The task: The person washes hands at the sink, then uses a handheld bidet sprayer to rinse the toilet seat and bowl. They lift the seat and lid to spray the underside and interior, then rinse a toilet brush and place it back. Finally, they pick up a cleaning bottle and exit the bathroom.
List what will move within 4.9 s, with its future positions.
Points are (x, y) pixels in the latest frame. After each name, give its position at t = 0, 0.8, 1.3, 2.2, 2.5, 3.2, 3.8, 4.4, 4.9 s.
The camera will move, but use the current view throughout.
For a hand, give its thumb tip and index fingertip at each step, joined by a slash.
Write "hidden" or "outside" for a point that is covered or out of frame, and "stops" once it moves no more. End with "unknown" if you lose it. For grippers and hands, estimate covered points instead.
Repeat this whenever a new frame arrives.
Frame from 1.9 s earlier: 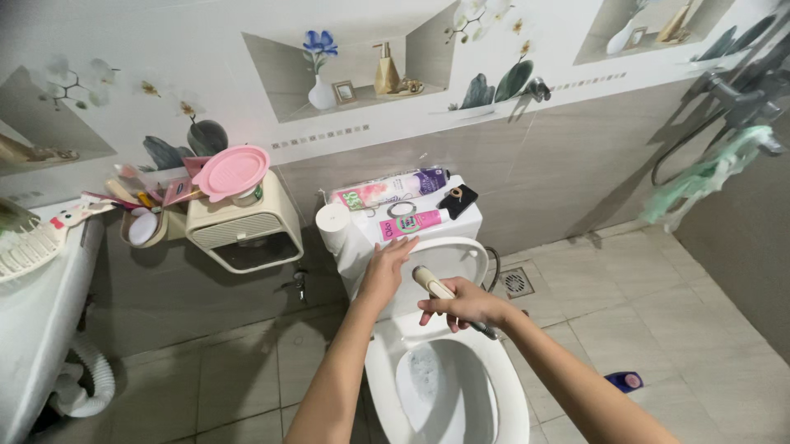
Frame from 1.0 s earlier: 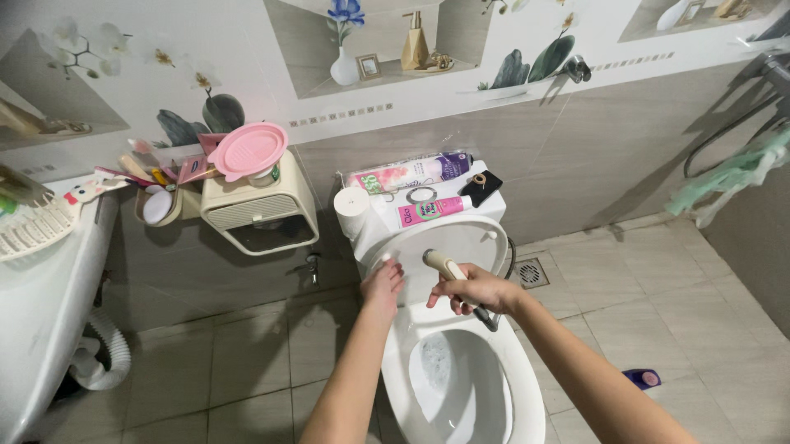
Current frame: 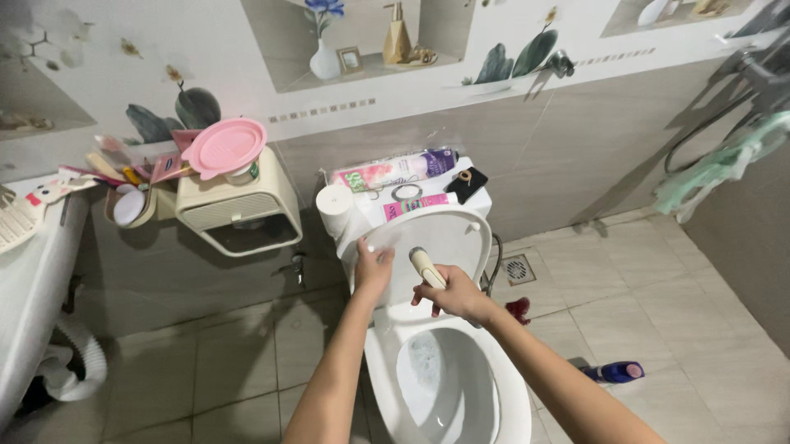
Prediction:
cream handheld bidet sprayer: (428, 270) (479, 268) (414, 304) (433, 280) (404, 304) (467, 339) (405, 329) (503, 287) (512, 308)
left hand: (391, 250)/(364, 235) (397, 251)/(371, 224) (387, 241)/(373, 225) (369, 245)/(370, 221) (374, 253)/(371, 223) (380, 257)/(369, 219) (379, 241)/(371, 230) (385, 249)/(366, 219) (385, 249)/(357, 213)
right hand: (415, 290)/(417, 291) (463, 282)/(465, 281) (418, 321)/(415, 317) (429, 299)/(428, 297) (409, 325)/(404, 323) (478, 359)/(470, 353) (420, 351)/(413, 340) (495, 307)/(493, 301) (503, 327)/(499, 326)

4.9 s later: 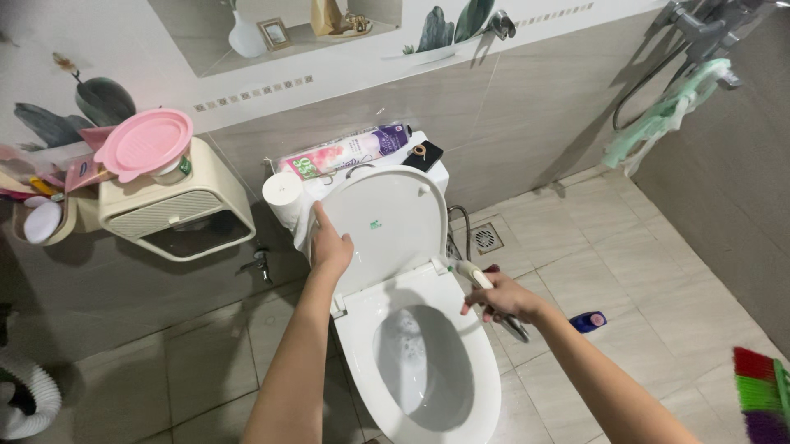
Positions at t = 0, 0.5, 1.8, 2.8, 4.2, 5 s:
cream handheld bidet sprayer: (476, 279) (413, 325) outside outside (438, 401) (425, 321)
white toilet seat ring: (421, 363) (421, 363) (421, 363) (424, 368) (432, 351) (405, 285)
left hand: (346, 235)/(311, 201) (382, 297)/(385, 296) (378, 409)/(376, 404) (440, 437)/(431, 433) (384, 374)/(401, 389) (352, 280)/(359, 293)
right hand: (469, 299)/(466, 299) (422, 350)/(414, 345) outside outside (465, 419)/(452, 414) (427, 350)/(428, 345)

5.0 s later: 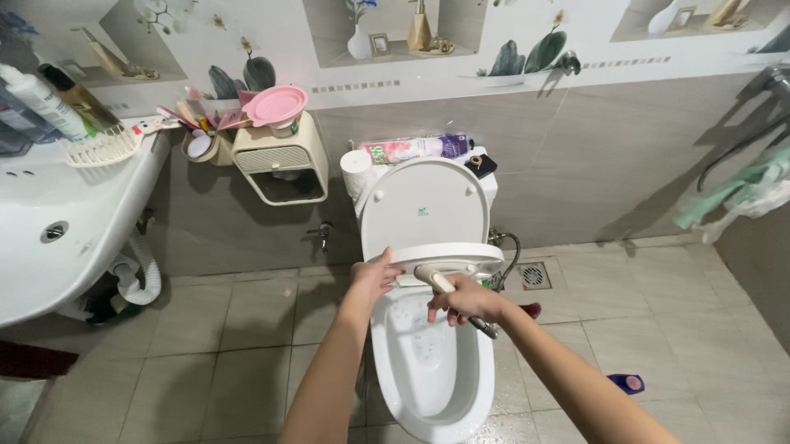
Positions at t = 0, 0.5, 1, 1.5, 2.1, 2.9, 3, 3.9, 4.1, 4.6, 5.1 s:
cream handheld bidet sprayer: (437, 282) (408, 286) (400, 322) (423, 276) (464, 273) (484, 313) (474, 320) (469, 330) (471, 328) (432, 337) (485, 320)
white toilet seat ring: (432, 263) (430, 250) (430, 246) (431, 247) (430, 250) (431, 246) stops
left hand: (390, 250)/(394, 266) (382, 254)/(389, 260) (386, 257)/(386, 255) (404, 242)/(396, 253) (440, 238)/(432, 246) (428, 249)/(427, 242) (427, 250)/(427, 242) (428, 250)/(427, 243) (427, 250)/(427, 243) (426, 252)/(427, 242) (429, 246)/(427, 243)
right hand: (432, 305)/(434, 303) (409, 307)/(411, 305) (410, 337)/(407, 336) (423, 295)/(420, 291) (457, 290)/(457, 288) (485, 334)/(481, 331) (475, 340)/(470, 335) (479, 349)/(472, 348) (481, 347)/(475, 348) (451, 352)/(444, 352) (498, 338)/(490, 338)

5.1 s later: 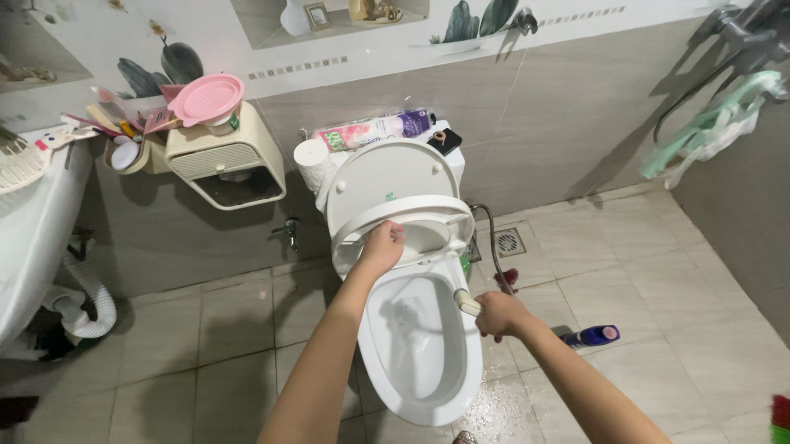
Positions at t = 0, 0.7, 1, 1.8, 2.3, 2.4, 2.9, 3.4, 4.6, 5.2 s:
cream handheld bidet sprayer: (468, 303) (420, 248) (390, 265) (466, 320) (401, 365) (396, 381) outside outside (503, 398) (392, 424)
left hand: (402, 234)/(400, 231) (387, 223)/(383, 224) (371, 233)/(373, 232) (368, 235)/(360, 222) (364, 262)/(357, 236) (361, 274)/(355, 252) (359, 394)/(359, 379) (368, 420)/(373, 411) (375, 386)/(379, 380) (370, 400)/(365, 393)
right hand: (483, 320)/(475, 320) (431, 271)/(426, 269) (403, 289)/(398, 285) (476, 337)/(471, 337) (422, 382)/(415, 381) (418, 395)/(410, 396) outside outside (527, 399)/(525, 406) (415, 428)/(412, 429)

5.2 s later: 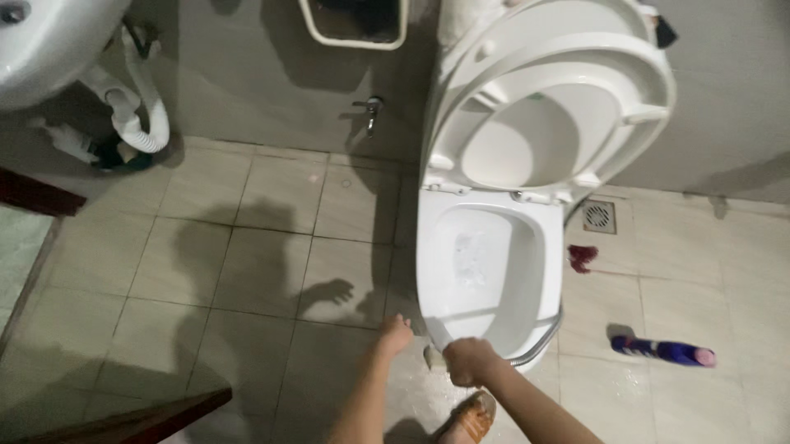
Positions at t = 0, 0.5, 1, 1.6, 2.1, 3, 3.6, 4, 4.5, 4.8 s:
cream handheld bidet sprayer: (436, 359) (425, 252) (425, 259) (507, 389) (569, 326) (508, 383) (448, 280) (466, 375) (542, 302) (514, 296)
left hand: (407, 324)/(401, 315) (418, 238)/(425, 234) (413, 239)/(428, 245) (454, 359)/(480, 360) (514, 319)/(539, 321) (409, 302)/(411, 301) (418, 267)/(423, 270) (448, 323)/(455, 317) (489, 278)/(498, 278) (488, 250)/(498, 248)
right hand: (463, 373)/(458, 373) (442, 265)/(435, 268) (438, 274)/(432, 274) (532, 411)/(514, 401) (586, 344)/(574, 337) (529, 401)/(519, 394) (463, 302)/(453, 296) (494, 391)/(487, 391) (564, 327)/(551, 322) (530, 325)/(518, 319)

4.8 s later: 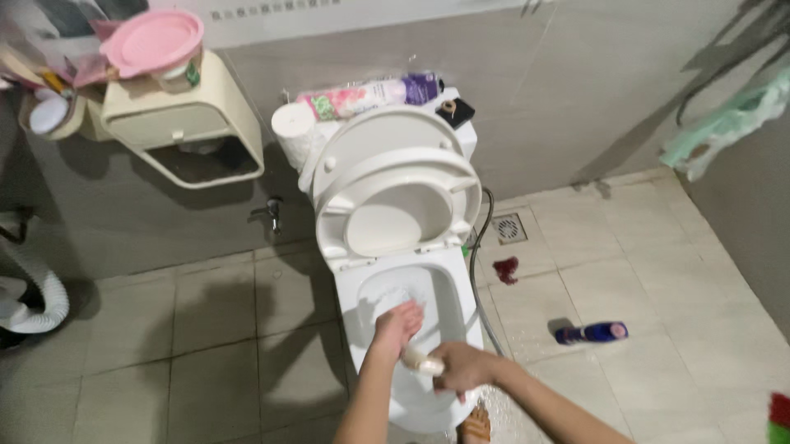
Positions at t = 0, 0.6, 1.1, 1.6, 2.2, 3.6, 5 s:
cream handheld bidet sprayer: (422, 361) (468, 329) (460, 305) (483, 306) (444, 244) (369, 221) (383, 279)
left hand: (407, 311)/(415, 304) (470, 334)/(470, 331) (460, 293)/(460, 299) (482, 301)/(485, 300) (427, 228)/(435, 234) (361, 206)/(364, 213) (374, 269)/(379, 275)
right hand: (440, 386)/(432, 381) (468, 336)/(474, 343) (457, 269)/(443, 313) (433, 273)/(431, 287) (473, 209)/(466, 212) (359, 132)/(372, 134) (402, 72)/(403, 81)

